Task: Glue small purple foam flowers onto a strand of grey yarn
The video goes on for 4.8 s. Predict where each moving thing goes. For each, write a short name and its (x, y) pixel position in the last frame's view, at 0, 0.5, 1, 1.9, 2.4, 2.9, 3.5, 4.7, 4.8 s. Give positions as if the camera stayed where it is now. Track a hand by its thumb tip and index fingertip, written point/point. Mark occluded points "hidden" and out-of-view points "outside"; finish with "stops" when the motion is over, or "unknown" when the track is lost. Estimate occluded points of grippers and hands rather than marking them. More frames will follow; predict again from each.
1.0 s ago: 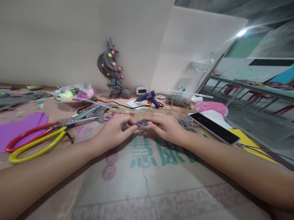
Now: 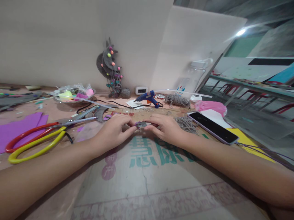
purple foam flower on grey yarn: (137, 124) (138, 125) (137, 122) (140, 128) (140, 130) (140, 128) (140, 124) stops
pink craft knife: (148, 125) (148, 125) (146, 118) stops
left hand: (136, 127)/(134, 129) (136, 128)/(135, 130) (136, 124)/(135, 126) (133, 123)/(138, 115) (138, 128)/(137, 127) (138, 127)/(139, 125) (139, 129)/(141, 129) (138, 127)/(137, 132) (138, 127)/(137, 132)
right hand: (146, 126)/(143, 123) (145, 127)/(144, 125) (148, 118)/(144, 112) (142, 125)/(144, 131) (142, 127)/(141, 131) (142, 125)/(143, 130) (144, 122)/(144, 125) (150, 121)/(148, 119) (151, 118)/(148, 118)

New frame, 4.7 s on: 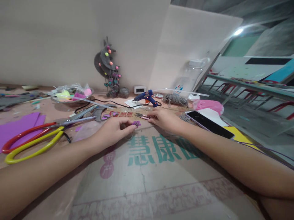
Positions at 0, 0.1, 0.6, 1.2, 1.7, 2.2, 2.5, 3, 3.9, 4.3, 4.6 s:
pink craft knife: (145, 117) (145, 117) (147, 109) (146, 117) (145, 119) (144, 121) (145, 121) (147, 117) (145, 121) stops
right hand: (148, 120)/(147, 119) (149, 118)/(146, 117) (151, 109)/(146, 109) (147, 118)/(139, 112) (146, 119)/(139, 116) (145, 122)/(138, 117) (145, 121)/(139, 118) (147, 118)/(141, 113) (145, 121)/(139, 118) stops

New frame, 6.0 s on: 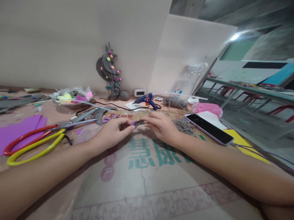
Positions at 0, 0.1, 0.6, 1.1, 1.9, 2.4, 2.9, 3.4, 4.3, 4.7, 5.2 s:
left hand: (134, 127)/(133, 132) (134, 126)/(133, 131) (134, 126)/(132, 131) (135, 127)/(133, 132) (135, 125)/(134, 130) (135, 124)/(134, 130) (139, 135)/(135, 137) (135, 121)/(134, 127) (137, 126)/(139, 128) (136, 129)/(137, 130) (134, 125)/(133, 128)
right hand: (146, 124)/(140, 120) (146, 123)/(140, 120) (146, 123)/(140, 118) (146, 124)/(140, 121) (141, 124)/(140, 123) (145, 121)/(143, 128) (142, 124)/(143, 127) (142, 126)/(142, 129) (143, 125)/(142, 126) (143, 123)/(141, 124) (152, 107)/(153, 100)

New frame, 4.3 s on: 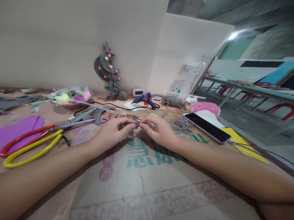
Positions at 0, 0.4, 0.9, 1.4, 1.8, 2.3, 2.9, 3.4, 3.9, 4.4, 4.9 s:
purple foam flower on grey yarn: (137, 124) (134, 125) (133, 121) (131, 120) (131, 119) stops
blue hot glue gun: (144, 98) (144, 98) (144, 98) (146, 94) (156, 104) (154, 120) stops
left hand: (135, 125)/(138, 127) (134, 128)/(135, 130) (132, 124)/(131, 127) (132, 123)/(130, 127) (131, 123)/(130, 126) (130, 122)/(128, 125) stops
right hand: (141, 124)/(140, 126) (141, 123)/(139, 124) (151, 106)/(152, 99) (146, 103)/(147, 104) (152, 113)/(152, 116) (149, 126)/(153, 124) (149, 127)/(153, 125) stops

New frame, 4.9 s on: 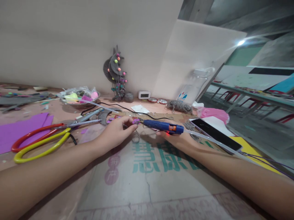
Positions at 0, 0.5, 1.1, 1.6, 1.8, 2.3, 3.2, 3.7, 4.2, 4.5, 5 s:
purple foam flower on grey yarn: (136, 121) (135, 120) (136, 121) (137, 122) (137, 121) (138, 122) (141, 122) (140, 125) stops
blue hot glue gun: (164, 126) (163, 126) (166, 97) (148, 99) stops
left hand: (136, 125)/(134, 129) (136, 124)/(133, 128) (136, 124)/(134, 128) (138, 125)/(136, 128) (137, 124)/(135, 128) (138, 126)/(138, 129) (138, 125)/(138, 129) (137, 122)/(134, 129) (138, 122)/(137, 126) (139, 125)/(135, 133) (139, 123)/(139, 126)
right hand: (156, 132)/(160, 131) (156, 131)/(159, 130) (161, 103)/(158, 108) (146, 104)/(148, 105) (148, 109)/(152, 106) (143, 122)/(142, 125) (145, 122)/(145, 125) (143, 124)/(144, 128) stops

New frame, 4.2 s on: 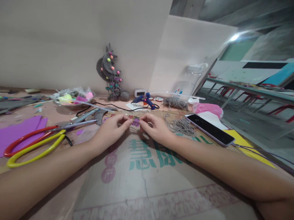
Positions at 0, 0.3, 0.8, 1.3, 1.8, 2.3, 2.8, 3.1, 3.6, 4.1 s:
purple foam flower on grey yarn: (136, 122) (137, 121) (136, 123) (135, 125) (135, 127) (137, 126) (136, 124) (136, 124) (139, 119) (143, 113)
left hand: (133, 120)/(133, 125) (134, 123)/(131, 131) (134, 121)/(135, 124) (134, 126)/(135, 126) (133, 126)/(133, 129) (135, 125)/(135, 127) (137, 129)/(137, 125) (126, 111)/(126, 112) (124, 113)/(122, 117) (122, 112)/(121, 124)
right hand: (140, 122)/(140, 125) (140, 121)/(140, 124) (139, 122)/(139, 125) (138, 125)/(136, 126) (137, 126)/(136, 128) (139, 122)/(138, 127) (137, 124)/(137, 128) (138, 123)/(139, 126) (142, 116)/(143, 122) (147, 112)/(147, 117)

